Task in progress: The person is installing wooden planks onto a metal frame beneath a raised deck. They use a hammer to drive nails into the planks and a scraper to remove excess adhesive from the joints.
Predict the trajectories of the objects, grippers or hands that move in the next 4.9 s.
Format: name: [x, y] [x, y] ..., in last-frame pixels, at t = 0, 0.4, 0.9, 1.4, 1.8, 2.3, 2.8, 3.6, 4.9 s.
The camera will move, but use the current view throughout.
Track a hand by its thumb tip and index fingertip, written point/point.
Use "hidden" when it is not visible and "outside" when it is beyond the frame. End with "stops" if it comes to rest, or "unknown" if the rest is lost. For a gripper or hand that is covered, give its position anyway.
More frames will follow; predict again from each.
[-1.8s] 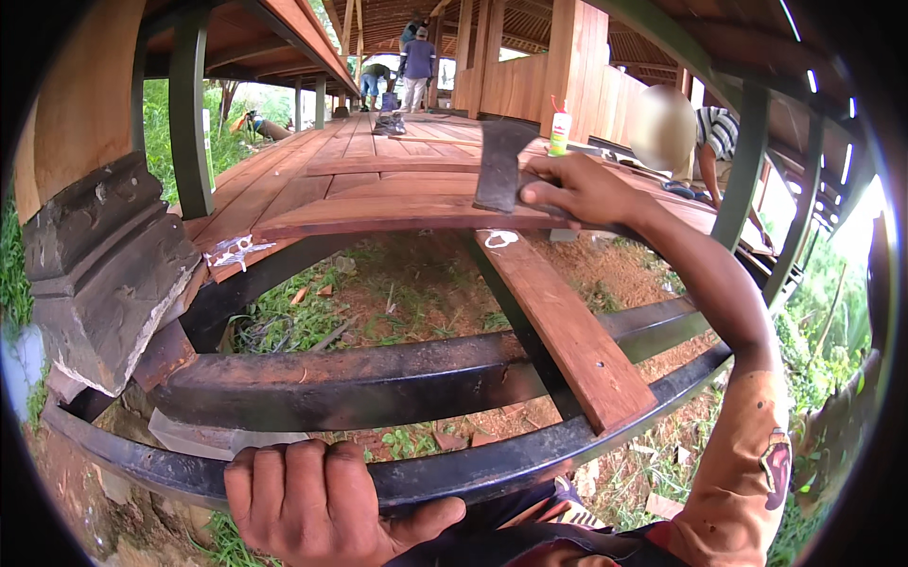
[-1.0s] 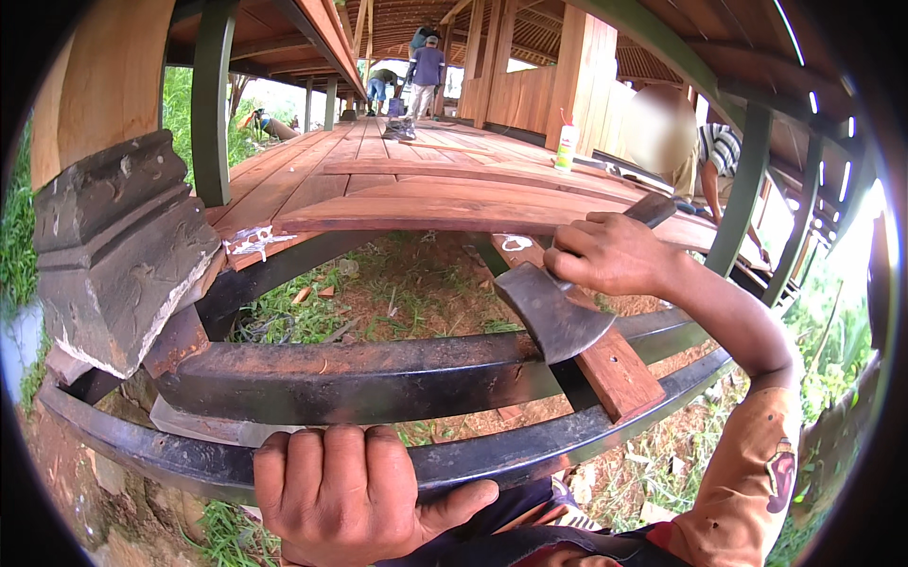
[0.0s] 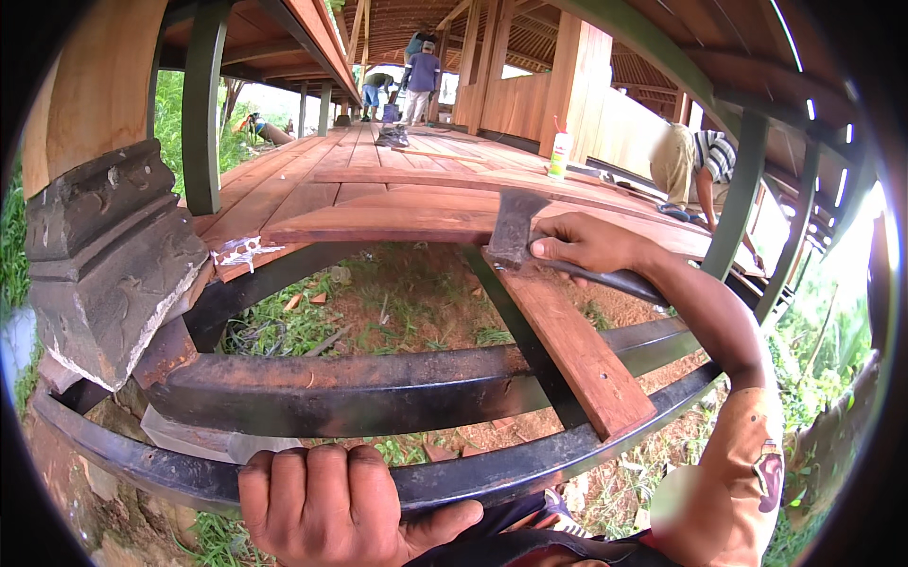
hatchet with dark handle: [546, 252] [527, 213] [568, 235] [548, 244] [562, 273] [555, 232] [532, 257] [543, 231] hidden
left hand: [494, 504]/[357, 486] [479, 505]/[349, 485] [493, 493]/[359, 478] [483, 502]/[350, 496] [478, 505]/[347, 481] [492, 505]/[355, 483] [473, 516]/[347, 478] [486, 492]/[354, 471] [452, 266]/[454, 253]
right hand: [533, 232]/[543, 244] [536, 225]/[532, 201] [562, 218]/[567, 237] [535, 237]/[543, 249] [560, 263]/[549, 245] [543, 209]/[548, 231] [526, 254]/[528, 257] [557, 239]/[544, 223] unknown

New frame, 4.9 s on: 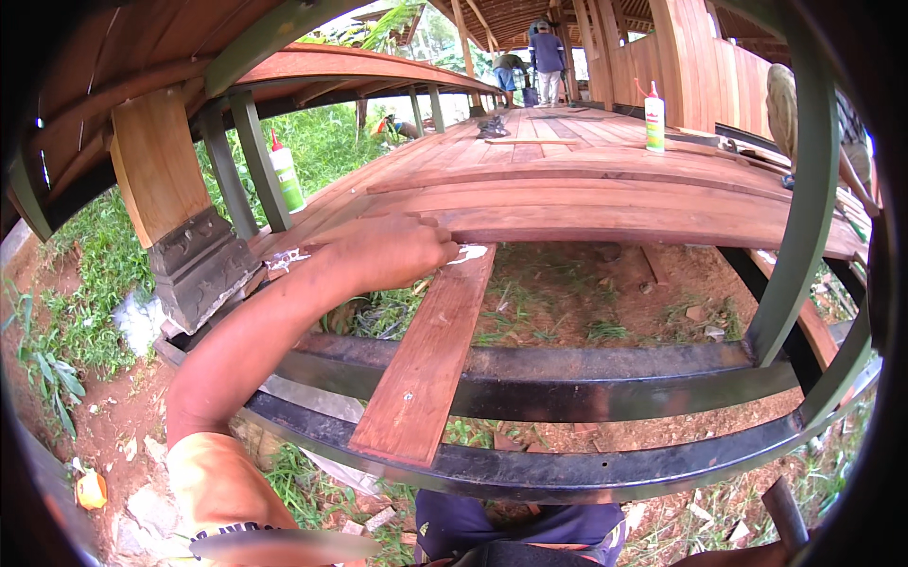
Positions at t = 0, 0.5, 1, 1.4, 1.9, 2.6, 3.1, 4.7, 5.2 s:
hatchet with dark handle: hidden hidden hidden [695, 552] [615, 556] [683, 549] [683, 549] [683, 549] hidden
left hand: [431, 267]/[436, 255] [419, 274]/[423, 269] [444, 266]/[428, 264] [423, 266]/[411, 265] [407, 260]/[400, 265] [416, 249]/[407, 249] [380, 245]/[377, 248] [376, 264]/[376, 258] [418, 248]/[424, 233]

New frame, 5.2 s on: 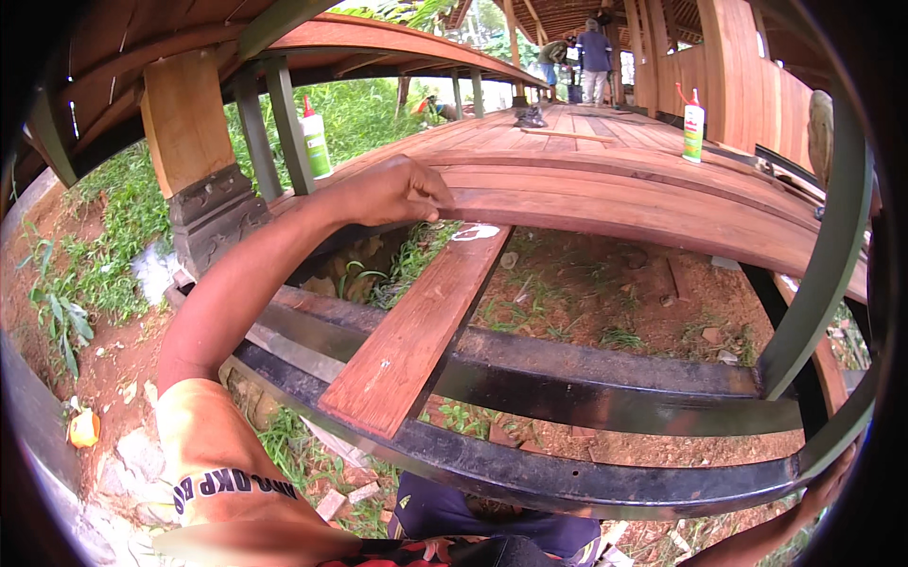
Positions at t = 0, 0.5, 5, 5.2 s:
left hand: [439, 221]/[447, 207] [458, 228]/[446, 229] [305, 205]/[299, 180] [264, 309]/[282, 289]

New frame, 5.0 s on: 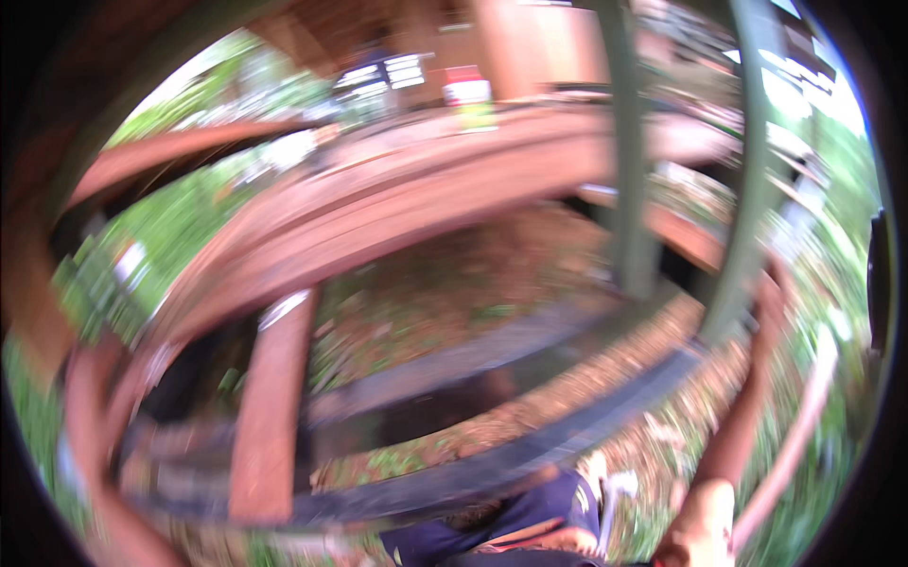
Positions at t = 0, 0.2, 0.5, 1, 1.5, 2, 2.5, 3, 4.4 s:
left hand: [135, 361]/[122, 340] [157, 466]/[161, 441] [200, 494]/[177, 467] [229, 516]/[194, 488] [206, 526]/[187, 497] [208, 521]/[183, 485] [210, 518]/[184, 488] [210, 528]/[184, 483] [215, 528]/[184, 487]
right hand: [752, 275]/[747, 249] [723, 334]/[731, 286] [360, 391]/[370, 373] [279, 287]/[298, 292] [280, 296]/[316, 287] [291, 295]/[307, 298] [299, 295]/[311, 295] [296, 297]/[314, 298] [292, 313]/[290, 309]

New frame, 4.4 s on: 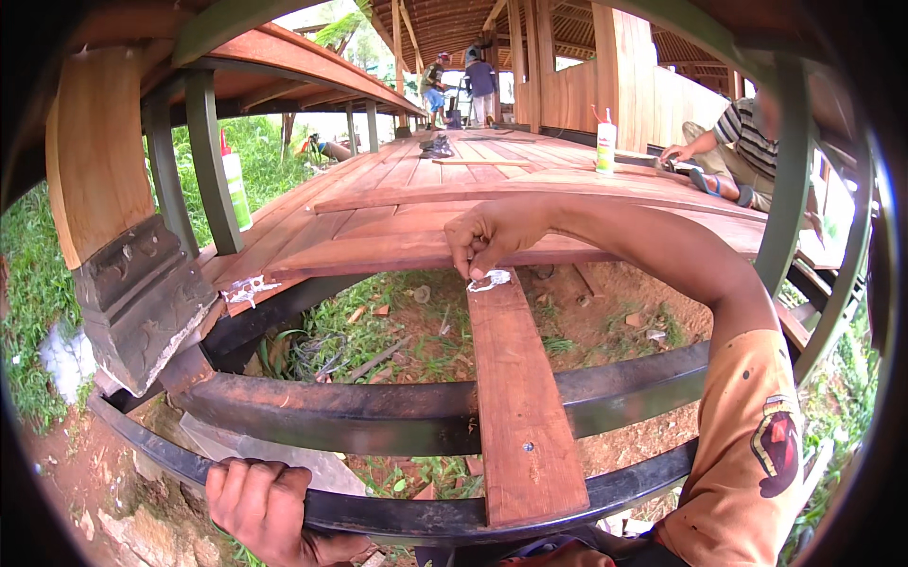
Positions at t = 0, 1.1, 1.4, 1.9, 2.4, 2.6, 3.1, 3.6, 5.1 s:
left hand: [392, 541]/[304, 470] [396, 517]/[308, 468] [399, 520]/[311, 472] [402, 520]/[315, 476] [395, 533]/[298, 477] [390, 527]/[298, 476] [396, 531]/[300, 476] [394, 533]/[300, 476] [396, 541]/[307, 471]
right hand: [477, 285]/[468, 280] [487, 277]/[484, 270] [491, 276]/[490, 270] [489, 276]/[484, 268] [475, 278]/[472, 272] [485, 282]/[479, 273] [485, 276]/[479, 272] [489, 279]/[483, 274] [487, 276]/[488, 274]

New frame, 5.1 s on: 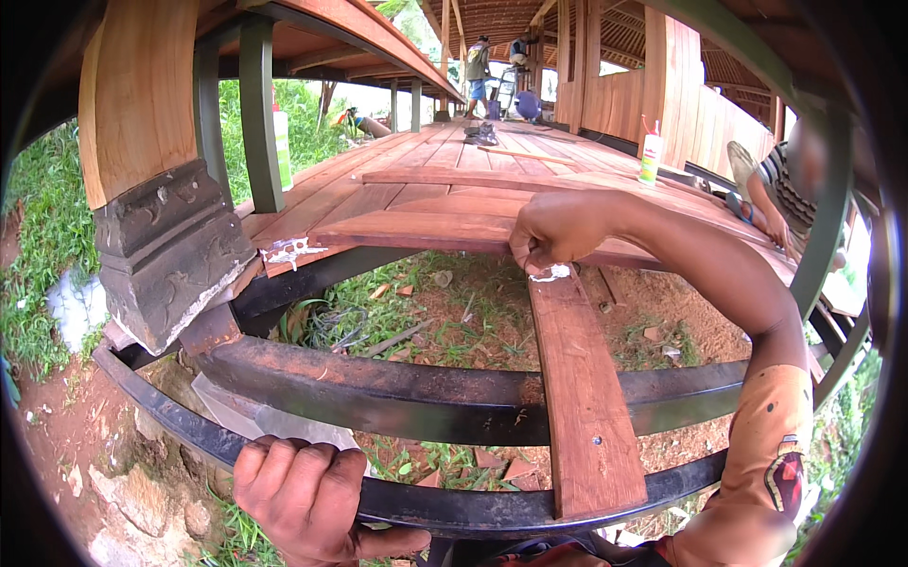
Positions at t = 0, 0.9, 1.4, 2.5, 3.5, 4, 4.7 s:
left hand: [443, 535]/[348, 456] [439, 532]/[351, 449] [446, 534]/[351, 452] [444, 532]/[349, 451] [445, 528]/[350, 454] [447, 539]/[352, 449] [389, 504]/[318, 431]
right hand: [539, 272]/[539, 270] [535, 275]/[535, 269] [537, 276]/[536, 271] [534, 274]/[537, 269] [539, 276]/[538, 269] [541, 272]/[540, 267] [500, 273]/[498, 266]

